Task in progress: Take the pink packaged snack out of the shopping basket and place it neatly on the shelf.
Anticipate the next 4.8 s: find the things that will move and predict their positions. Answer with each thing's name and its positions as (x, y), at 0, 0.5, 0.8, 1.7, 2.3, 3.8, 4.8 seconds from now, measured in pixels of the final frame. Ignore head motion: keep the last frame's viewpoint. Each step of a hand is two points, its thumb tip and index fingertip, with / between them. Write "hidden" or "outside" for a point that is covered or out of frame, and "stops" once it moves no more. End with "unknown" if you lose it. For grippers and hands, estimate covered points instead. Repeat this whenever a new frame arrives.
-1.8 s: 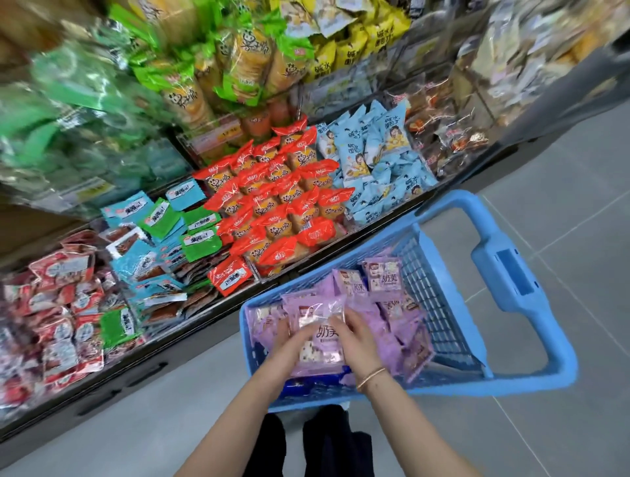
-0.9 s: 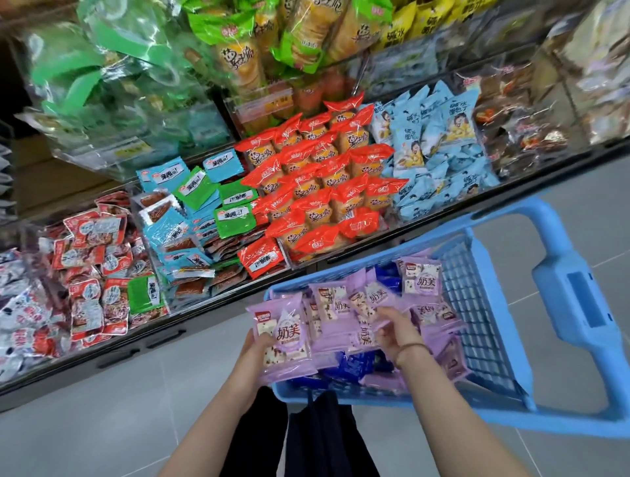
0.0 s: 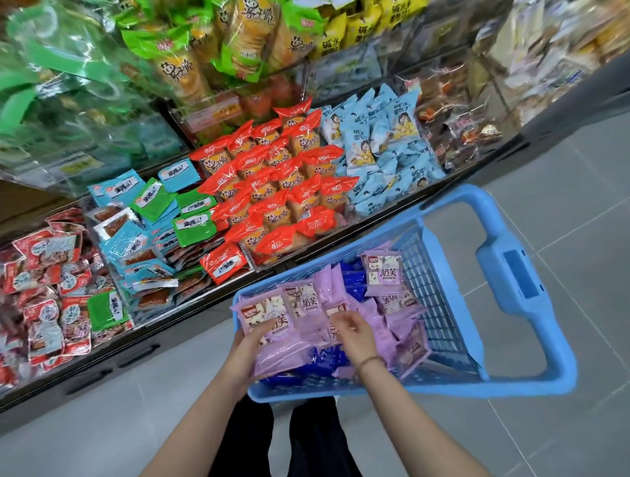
pink snack packet: (268, 323) (221, 350) (212, 368) outside outside outside outside
pink snack packet: (306, 302) (297, 301) (313, 324) (119, 347) outside outside outside
left hand: (280, 323)/(271, 317) (230, 350)/(224, 347) (223, 367)/(222, 360) outside outside outside outside
right hand: (332, 316)/(332, 319) (290, 304)/(304, 311) (307, 328)/(322, 329) (122, 357)/(118, 356) outside outside outside

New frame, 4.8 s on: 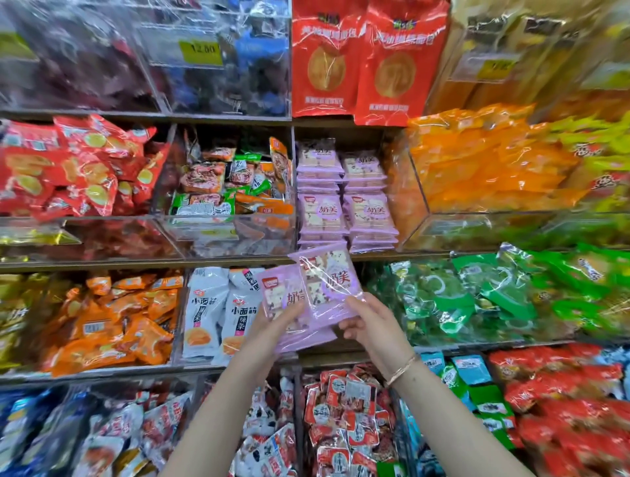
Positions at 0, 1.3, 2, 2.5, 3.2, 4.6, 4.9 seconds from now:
pink snack packet: (285, 305) (294, 289) (338, 225) (319, 207) stops
pink snack packet: hidden (304, 314) (287, 302) (282, 299) (311, 285) (372, 201) (368, 202)
pink snack packet: (329, 279) (362, 157) stops
left hand: (310, 303)/(293, 291) (305, 303)/(294, 283) (279, 302)/(278, 286) (272, 302)/(273, 287) (308, 287)/(306, 270) (291, 198)/(280, 219) (295, 203)/(284, 195)
right hand: (343, 299)/(338, 299) (321, 291)/(325, 284) (363, 219)/(361, 229) (334, 213)/(335, 215) (329, 286)/(325, 287) (380, 215)/(375, 224) (383, 236)/(376, 238)

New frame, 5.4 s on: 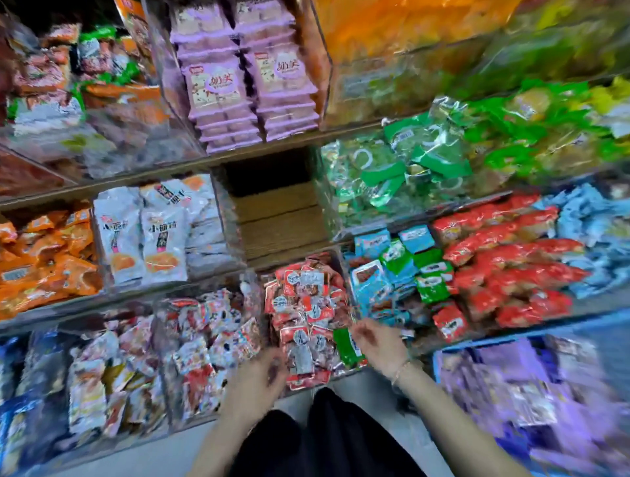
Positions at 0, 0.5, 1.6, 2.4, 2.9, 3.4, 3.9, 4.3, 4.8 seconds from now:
pink snack packet: hidden (499, 401) (517, 397) (508, 408) (536, 424) hidden hidden hidden hidden
pink snack packet: hidden (544, 415) (552, 407) (568, 420) (566, 441) (464, 421) (439, 427) (460, 439) (343, 421)
pink snack packet: hidden hidden hidden hidden hidden (500, 394) (496, 405) (564, 409) (489, 402)
left hand: (284, 367)/(286, 364) (300, 472)/outside (504, 406)/(496, 411) (486, 418)/(484, 415) (555, 423)/(524, 412) (484, 432)/(457, 416) (458, 434)/(433, 419) (480, 456)/(461, 445) (351, 440)/(351, 431)
right hand: (355, 336)/(352, 336) outside (562, 412)/(565, 421) (553, 426)/(578, 431) (558, 435)/(567, 430) (504, 407)/(520, 416) (492, 418)/(493, 409) (559, 413)/(557, 402) (490, 398)/(486, 399)

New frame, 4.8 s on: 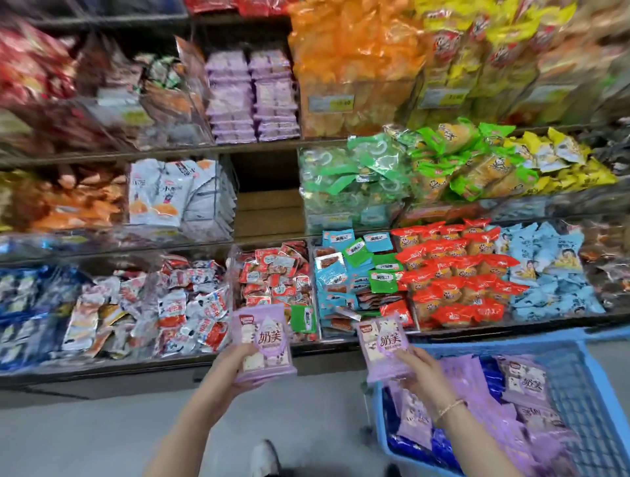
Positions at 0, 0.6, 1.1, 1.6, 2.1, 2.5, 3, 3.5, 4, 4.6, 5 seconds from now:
pink snack packet: hidden hidden hidden hidden hidden hidden hidden (155, 86) (159, 91) (170, 75) (201, 59)
pink snack packet: (262, 341) (187, 216) (171, 123) (161, 100) (158, 97) (163, 98) (186, 96) (243, 59) (257, 42) (255, 36) (255, 36)
pink snack packet: (385, 347) (257, 191) (223, 68) (211, 34) (212, 38) (208, 31) stops
left hand: (261, 348)/(264, 346) (185, 219)/(194, 221) (168, 129)/(178, 128) (157, 111)/(160, 110) (152, 106)/(165, 104) (160, 107)/(165, 102) (187, 108)/(182, 100) (161, 91)/(167, 101) (164, 102)/(159, 102) (181, 90)/(181, 85) (143, 40)/(161, 67)
right hand: (394, 355)/(391, 355) (280, 200)/(273, 207) (248, 83)/(247, 85) (221, 46)/(227, 51) (224, 48)/(244, 53) (219, 47)/(246, 31) (197, 110)/(202, 115) (256, 70)/(252, 76) (258, 44)/(273, 55) (208, 84)/(209, 87) (229, 79)/(225, 85)

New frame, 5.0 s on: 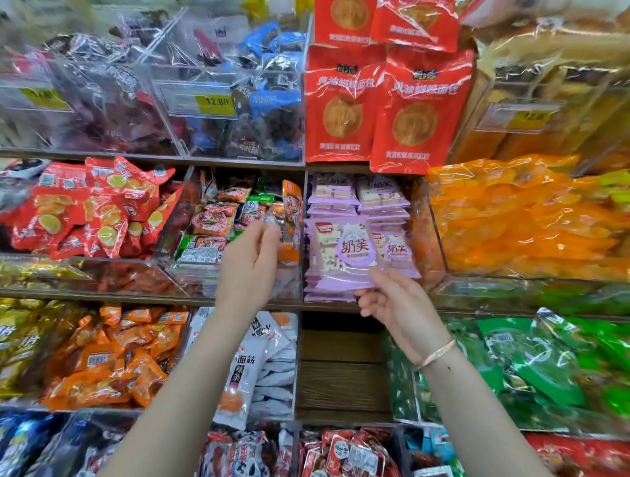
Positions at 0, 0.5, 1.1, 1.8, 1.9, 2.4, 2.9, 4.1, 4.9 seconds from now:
pink snack packet: (344, 253) (336, 195) (333, 186) stops
left hand: (271, 222)/(280, 245) (290, 246)/(276, 263) (289, 244)/(277, 261) (303, 331)/(305, 316) (316, 405)/(316, 389) outside outside outside outside
right hand: (367, 269)/(357, 271) (346, 212)/(341, 215) (340, 192)/(338, 198) (365, 300)/(352, 303) (377, 369)/(364, 370) outside outside outside outside

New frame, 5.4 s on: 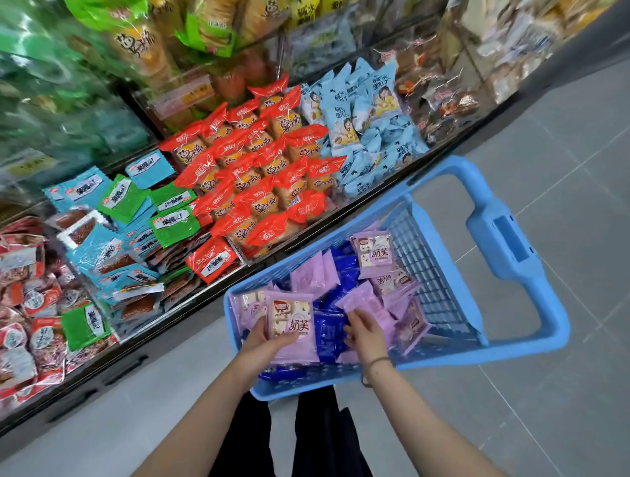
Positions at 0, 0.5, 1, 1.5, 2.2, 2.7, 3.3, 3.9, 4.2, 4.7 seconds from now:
small stack of pink snack packets: (291, 326) (253, 326) (266, 331) (156, 388) outside outside outside outside outside outside
pink snack packet: (396, 285) (396, 282) (408, 293) (331, 330) outside outside outside outside hidden hidden
left hand: (301, 334)/(288, 315) (262, 334)/(255, 324) (275, 337)/(266, 325) (164, 400)/(164, 382) outside outside outside outside outside outside
right hand: (349, 316)/(348, 313) (383, 286)/(397, 296) (417, 302)/(413, 302) (345, 305)/(325, 310) (19, 390)/(1, 381) outside outside outside outside outside

